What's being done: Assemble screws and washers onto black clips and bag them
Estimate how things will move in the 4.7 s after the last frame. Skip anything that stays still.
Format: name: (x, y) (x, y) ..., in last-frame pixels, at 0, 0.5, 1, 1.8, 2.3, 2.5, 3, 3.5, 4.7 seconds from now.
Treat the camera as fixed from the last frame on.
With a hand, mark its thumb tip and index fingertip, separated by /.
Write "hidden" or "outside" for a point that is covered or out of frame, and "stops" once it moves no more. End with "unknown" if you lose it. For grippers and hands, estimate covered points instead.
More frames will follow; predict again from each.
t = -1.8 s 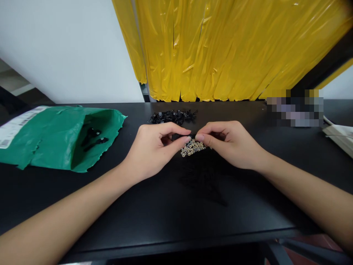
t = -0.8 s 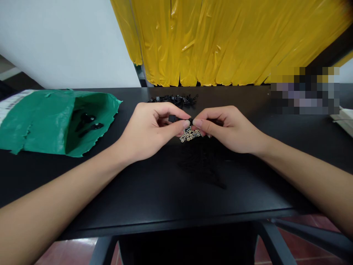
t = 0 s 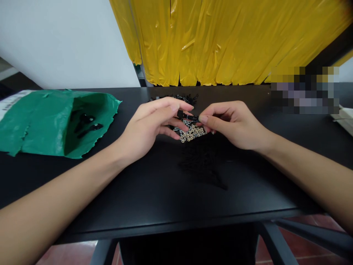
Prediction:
left hand: (180, 106)/(192, 111) (190, 112)/(194, 116) (190, 114)/(187, 112) (193, 115)/(184, 114) (195, 118)/(190, 118) (194, 117)/(190, 118) (198, 121)/(188, 120) (203, 126)/(189, 119) (203, 122)/(189, 124)
right hand: (196, 119)/(202, 129) (196, 125)/(201, 133) (196, 121)/(200, 132) (194, 119)/(198, 130) (197, 116)/(201, 129) (196, 117)/(200, 128) (195, 120)/(199, 132) (190, 127)/(194, 133) (189, 132)/(190, 134)

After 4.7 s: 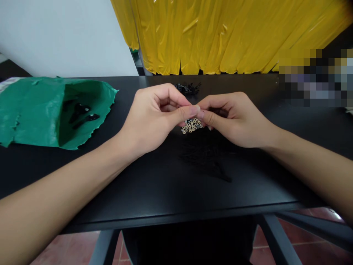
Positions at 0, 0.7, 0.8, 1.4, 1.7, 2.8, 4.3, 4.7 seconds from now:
black plastic clip: (192, 108) (190, 108) (189, 107) (185, 103) (188, 107) (182, 97) (192, 90) (167, 62)
left hand: (207, 110)/(191, 112) (198, 117)/(194, 106) (197, 113)/(194, 106) (192, 111)/(178, 98) (197, 116)/(187, 103) (190, 104)/(162, 88) (203, 94)/(199, 97) (180, 65)/(182, 73)
right hand: (191, 121)/(192, 125) (196, 111)/(195, 119) (197, 111)/(195, 119) (195, 111)/(198, 117) (193, 118)/(198, 119) (201, 111)/(209, 119) (203, 93)/(195, 111) (194, 98)/(189, 103)

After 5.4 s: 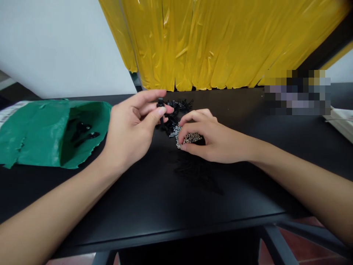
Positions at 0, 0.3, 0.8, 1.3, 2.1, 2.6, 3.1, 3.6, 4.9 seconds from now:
black plastic clip: (161, 105) (158, 106) (160, 106) (160, 108) (162, 112) (165, 116) (165, 117) (170, 121) (174, 123)
small metal washer: hidden hidden hidden hidden (176, 149) (172, 126) (170, 120) (172, 123) (175, 126)
left hand: (168, 110)/(168, 94) (165, 111)/(160, 97) (164, 110)/(161, 98) (165, 112)/(160, 100) (165, 118)/(160, 103) (170, 121)/(161, 106) (178, 122)/(166, 110) (177, 129)/(171, 114) (174, 127)/(180, 121)
right hand: (185, 145)/(181, 146) (183, 143)/(178, 152) (197, 107)/(213, 117) (186, 143)/(186, 150) (183, 144)/(182, 150) (172, 127)/(174, 129) (175, 122)/(175, 123) (176, 124)/(172, 120) (179, 127)/(173, 128)

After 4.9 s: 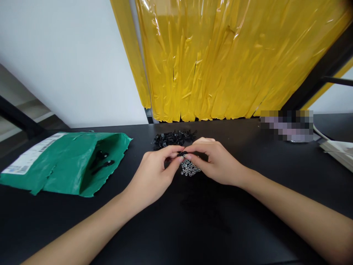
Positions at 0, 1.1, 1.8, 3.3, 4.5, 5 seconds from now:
black plastic clip: (181, 153) (176, 149) (179, 147) (182, 148) stops
small metal washer: (183, 156) (178, 149) (182, 148) (185, 149) stops
small metal washer: hidden hidden hidden hidden (195, 152) (196, 141)
left hand: (182, 157)/(187, 151) (178, 150)/(180, 147) (180, 150)/(183, 147) (184, 153)/(186, 150) stops
right hand: (186, 157)/(180, 158) (196, 155)/(191, 158) (195, 151)/(193, 150) (197, 150)/(196, 150) (195, 152)/(199, 151) (196, 142)/(199, 144)

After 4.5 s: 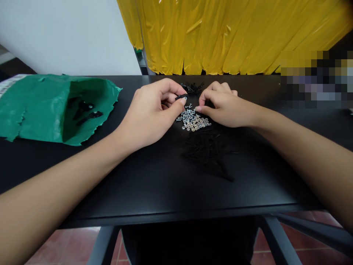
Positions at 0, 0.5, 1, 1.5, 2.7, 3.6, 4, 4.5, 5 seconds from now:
black plastic clip: (181, 96) (182, 97) (185, 95) (189, 101) (191, 103) (194, 101) (185, 88) (196, 85) (195, 91)
small metal washer: (196, 110) (199, 95) (195, 87) (189, 89) (191, 94) (195, 95) (191, 81) hidden hidden
left hand: (184, 103)/(186, 99) (185, 103)/(187, 100) (190, 100)/(190, 97) (188, 109)/(185, 107) (187, 107)/(186, 107) (188, 104)/(186, 107) (187, 95)/(180, 96) (203, 92)/(193, 94) (190, 75)/(188, 87)
right hand: (197, 109)/(201, 109) (200, 96)/(202, 99) (197, 92)/(196, 87) (190, 93)/(192, 92) (190, 100)/(193, 98) (192, 99)/(196, 100) (190, 89)/(197, 85) (197, 79)/(194, 83) (197, 77)/(196, 76)

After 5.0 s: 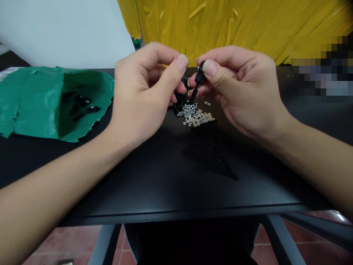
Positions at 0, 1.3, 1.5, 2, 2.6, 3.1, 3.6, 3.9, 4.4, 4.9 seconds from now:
black plastic clip: (198, 81) (193, 94) (193, 94) (193, 91) (197, 88) (199, 90) (199, 98) (195, 102) (199, 97) (196, 102)
left hand: (192, 63)/(190, 77) (193, 82)/(186, 94) (193, 92)/(189, 88) (187, 80)/(183, 92) (189, 77)/(190, 92) (191, 78)/(189, 91) (195, 95)/(194, 97) (193, 99)/(185, 101) (189, 85)/(187, 97) (194, 101)/(191, 93)
right hand: (200, 65)/(199, 63) (196, 89)/(197, 74) (195, 89)/(194, 74) (199, 80)/(198, 72) (202, 79)/(201, 76) (203, 81)/(207, 75) (200, 93)/(191, 81) (197, 99)/(187, 88) (199, 93)/(196, 86) (196, 99)/(195, 86)

